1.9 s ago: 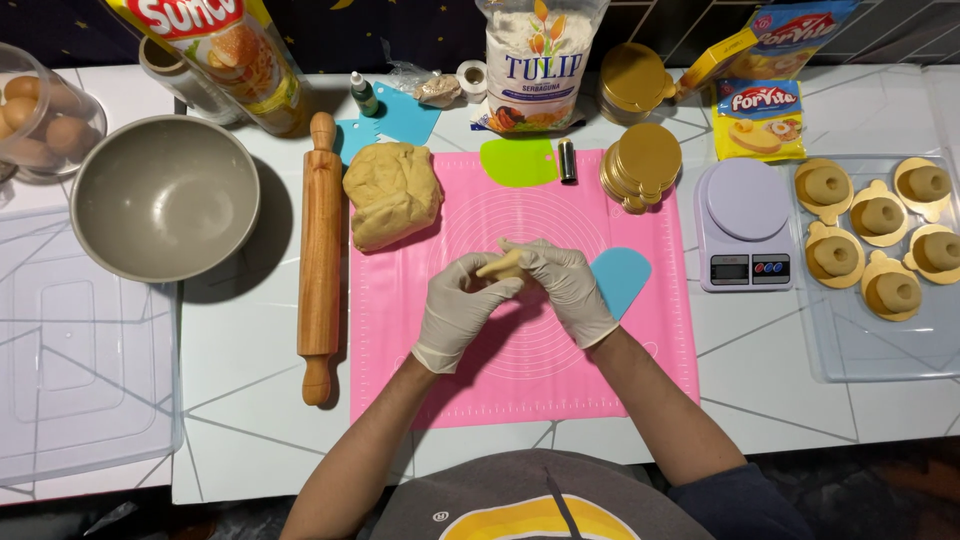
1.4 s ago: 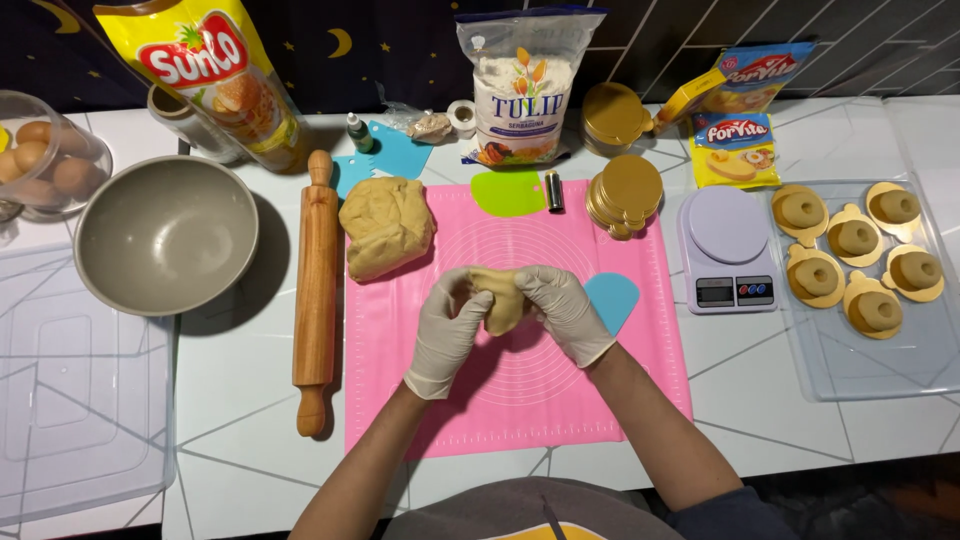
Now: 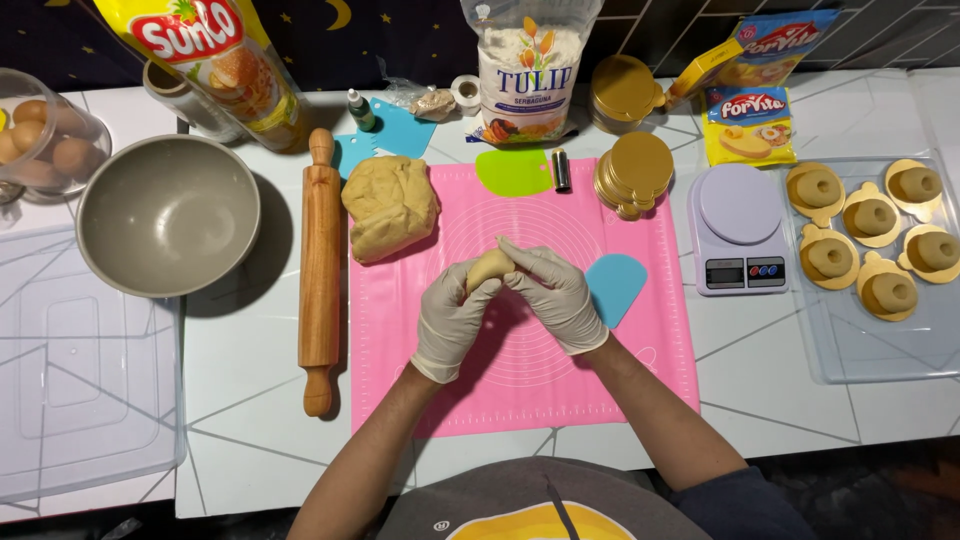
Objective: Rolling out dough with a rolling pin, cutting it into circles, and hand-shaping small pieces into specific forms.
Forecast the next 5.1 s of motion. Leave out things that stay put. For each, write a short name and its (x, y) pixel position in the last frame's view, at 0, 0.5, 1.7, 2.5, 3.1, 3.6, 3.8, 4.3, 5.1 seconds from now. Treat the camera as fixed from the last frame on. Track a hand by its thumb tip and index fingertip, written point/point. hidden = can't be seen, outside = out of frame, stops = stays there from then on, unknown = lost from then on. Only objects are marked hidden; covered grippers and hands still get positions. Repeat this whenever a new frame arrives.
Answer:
small dough ball: (489, 270) (503, 268) (501, 269) (507, 276) (498, 285) (495, 287) (493, 293) (483, 290) (473, 275)
left hand: (503, 281)/(495, 265) (509, 284)/(494, 266) (504, 268)/(516, 242) (508, 292)/(498, 270) (535, 302)/(479, 234) (528, 298)/(513, 275) (544, 298)/(527, 283) (523, 294)/(503, 281) (508, 283)/(484, 257)
right hand: (502, 279)/(505, 246) (508, 270)/(501, 256) (511, 280)/(511, 251) (487, 306)/(506, 236) (488, 296)/(487, 247) (480, 303)/(500, 247) (480, 302)/(484, 258) (497, 292)/(487, 264) (498, 297)/(495, 247)

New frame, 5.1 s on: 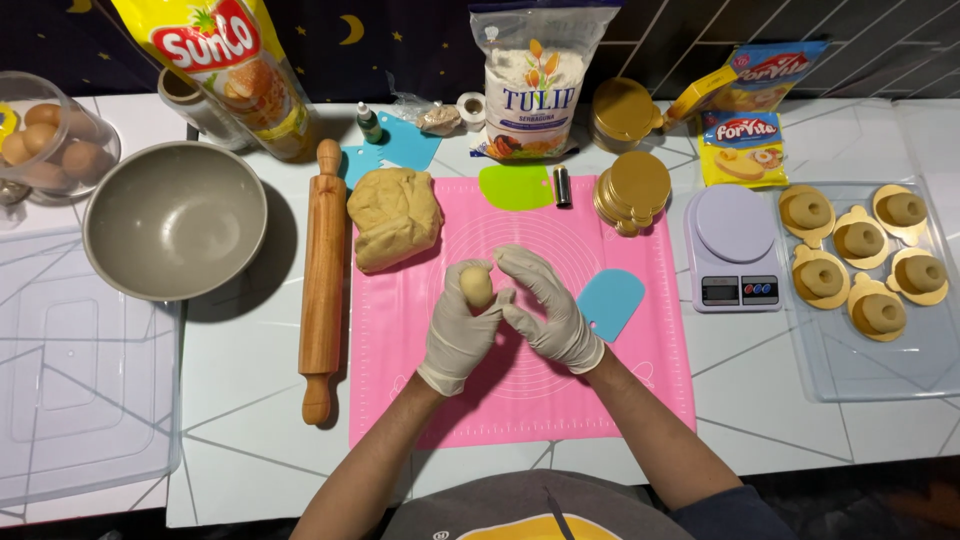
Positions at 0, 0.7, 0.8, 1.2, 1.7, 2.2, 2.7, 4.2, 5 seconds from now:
small dough ball: (475, 285) (513, 291) (513, 290) (528, 294) (551, 280) (516, 285) (512, 283) (503, 286) (529, 314)
left hand: (509, 293)/(486, 268) (524, 310)/(520, 299) (530, 308)/(520, 301) (524, 309)/(507, 324) (511, 291)/(502, 267) (549, 296)/(531, 258) (546, 290)/(538, 267) (538, 292)/(498, 233) (545, 298)/(524, 246)
right hand: (500, 307)/(498, 258) (501, 316)/(494, 259) (509, 313)/(495, 259) (491, 325)/(493, 262) (510, 277)/(520, 265) (514, 317)/(506, 293) (524, 294)/(523, 303) (509, 287)/(509, 261) (570, 266)/(534, 204)

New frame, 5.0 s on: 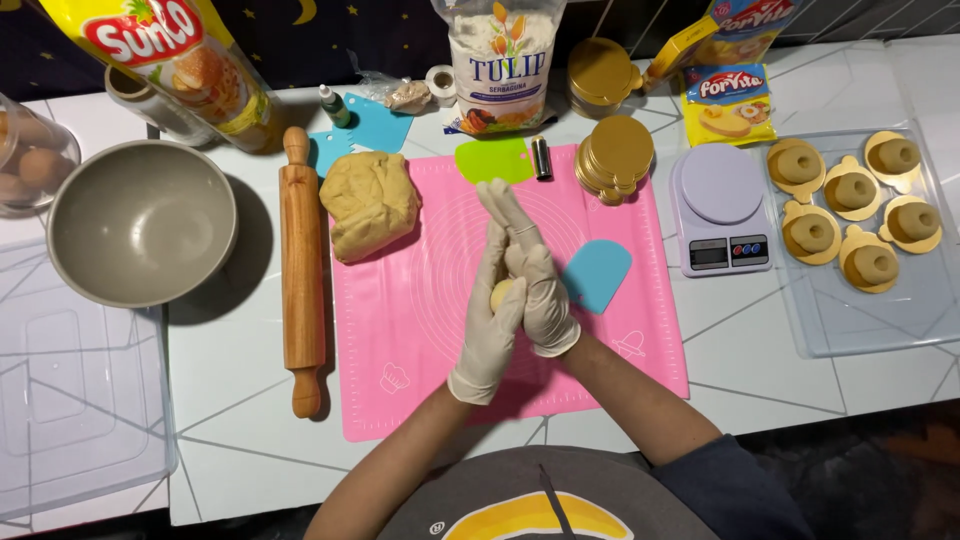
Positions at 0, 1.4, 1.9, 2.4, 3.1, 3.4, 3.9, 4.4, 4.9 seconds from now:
small dough ball: (504, 295) (470, 282) (467, 276) (491, 276) (477, 281) (472, 283) (480, 284) stops
left hand: (520, 277)/(496, 225) (419, 250)/(413, 182) (438, 244)/(422, 181) (465, 252)/(457, 197) (443, 233)/(427, 171) (411, 232)/(443, 193) (431, 234)/(425, 172) (471, 233)/(456, 180) (450, 225)/(433, 173)
right hand: (538, 244)/(501, 181) (474, 286)/(458, 226) (475, 286)/(456, 221) (478, 301)/(457, 238) (476, 302)/(448, 231) (480, 284)/(464, 212) (476, 310)/(451, 237) (482, 271)/(463, 207) (506, 245)/(483, 182)

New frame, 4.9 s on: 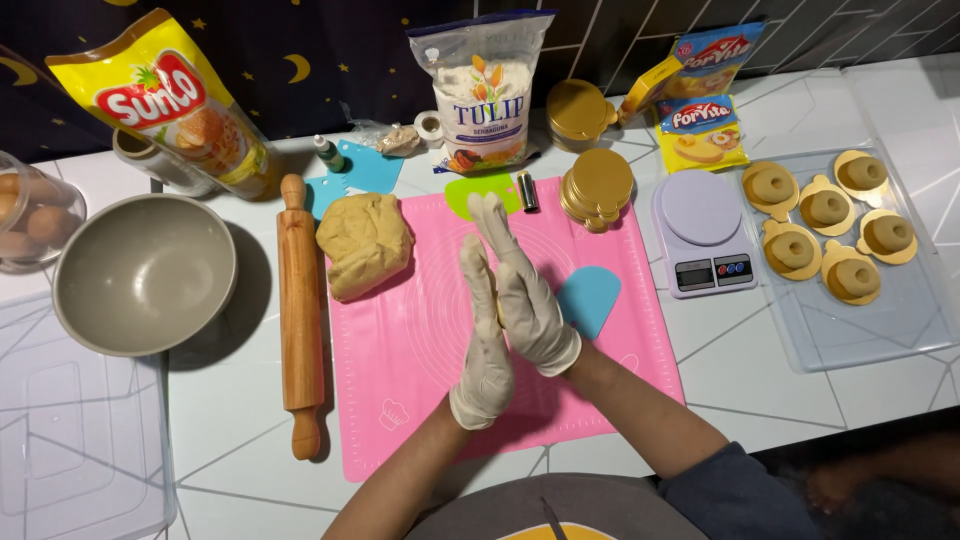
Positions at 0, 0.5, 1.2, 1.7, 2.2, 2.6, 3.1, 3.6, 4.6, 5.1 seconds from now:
small dough ball: (477, 317) (473, 319) (480, 314) (459, 308) (487, 298) (483, 306) (479, 307) (479, 304) (478, 301) (458, 289)
left hand: (442, 260)/(425, 212) (502, 297)/(479, 243) (463, 284)/(442, 227) (448, 267)/(429, 218) (459, 274)/(454, 223) (462, 275)/(455, 224) (455, 288)/(444, 228) (429, 269)/(431, 216) (472, 263)/(501, 251) (444, 248)/(491, 236)
right hand: (495, 277)/(472, 219) (478, 300)/(456, 241) (485, 291)/(467, 235) (465, 302)/(442, 244) (494, 286)/(466, 218) (483, 307)/(454, 235) (475, 317)/(451, 248) (465, 340)/(443, 266) (522, 254)/(477, 207) (452, 318)/(450, 257)

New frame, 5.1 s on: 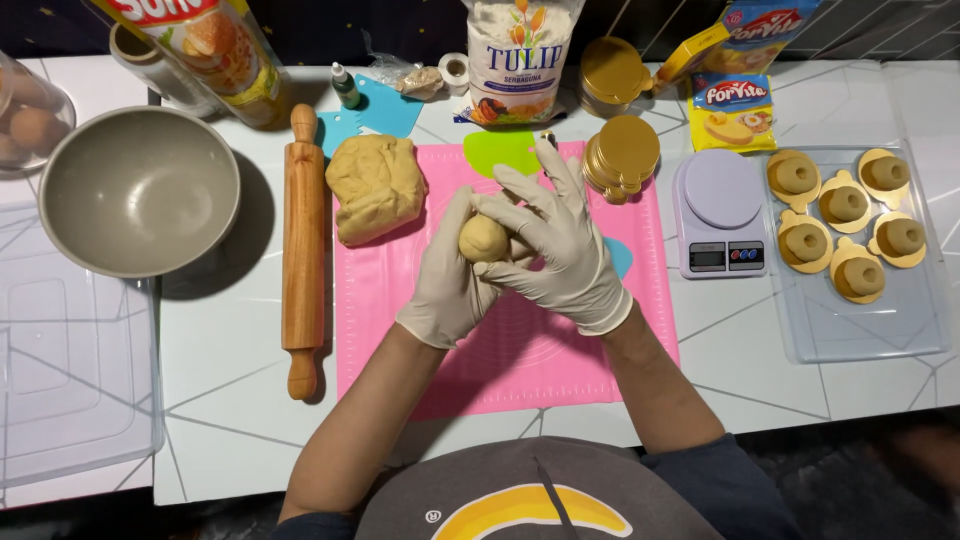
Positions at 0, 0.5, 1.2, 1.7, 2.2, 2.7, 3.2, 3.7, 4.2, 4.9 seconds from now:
small dough ball: (483, 239) (501, 212) (522, 224) (498, 227) (539, 263) (491, 262) (480, 269) (511, 265) (527, 257) (516, 260)
left hand: (471, 193)/(521, 188) (520, 235)/(486, 165) (563, 243)/(493, 172) (563, 245)/(508, 171) (532, 230)/(491, 156) (434, 188)/(462, 137) (434, 199)/(439, 133) (468, 228)/(458, 141) (523, 237)/(494, 169) (500, 222)/(457, 143)
right hand: (474, 267)/(480, 202) (499, 239)/(530, 165) (526, 212)/(546, 162) (576, 201)/(562, 174) (594, 193)/(532, 126) (501, 260)/(473, 178) (491, 269)/(473, 196) (513, 265)/(489, 190) (530, 201)/(512, 142) (535, 265)/(514, 170)

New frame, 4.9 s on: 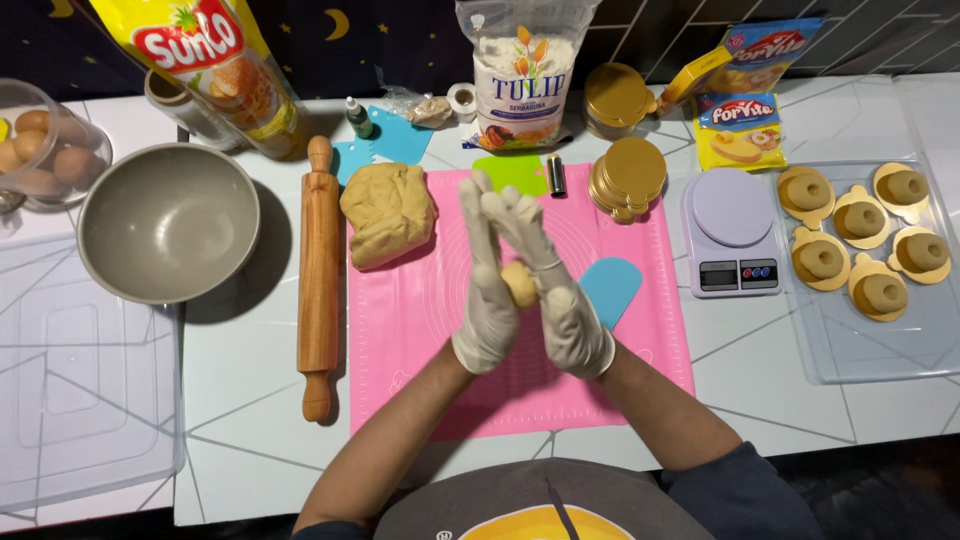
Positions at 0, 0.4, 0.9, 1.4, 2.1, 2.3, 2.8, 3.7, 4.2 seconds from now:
small dough ball: (518, 283) (525, 279) (512, 279) (498, 280) (509, 282) (527, 283) (534, 280) (521, 266) (523, 271)
left hand: (502, 246)/(460, 171) (489, 270)/(474, 176) (513, 322)/(501, 209) (441, 235)/(436, 142) (487, 244)/(463, 159) (520, 265)/(478, 180) (486, 247)/(463, 173) (502, 251)/(520, 251) (496, 271)/(497, 223)
right hand: (534, 289)/(515, 196) (515, 272)/(518, 171) (528, 237)/(525, 161) (512, 260)/(491, 199) (521, 247)/(507, 188) (556, 261)/(525, 183) (554, 236)/(522, 175) (492, 284)/(506, 236) (511, 283)/(531, 233)

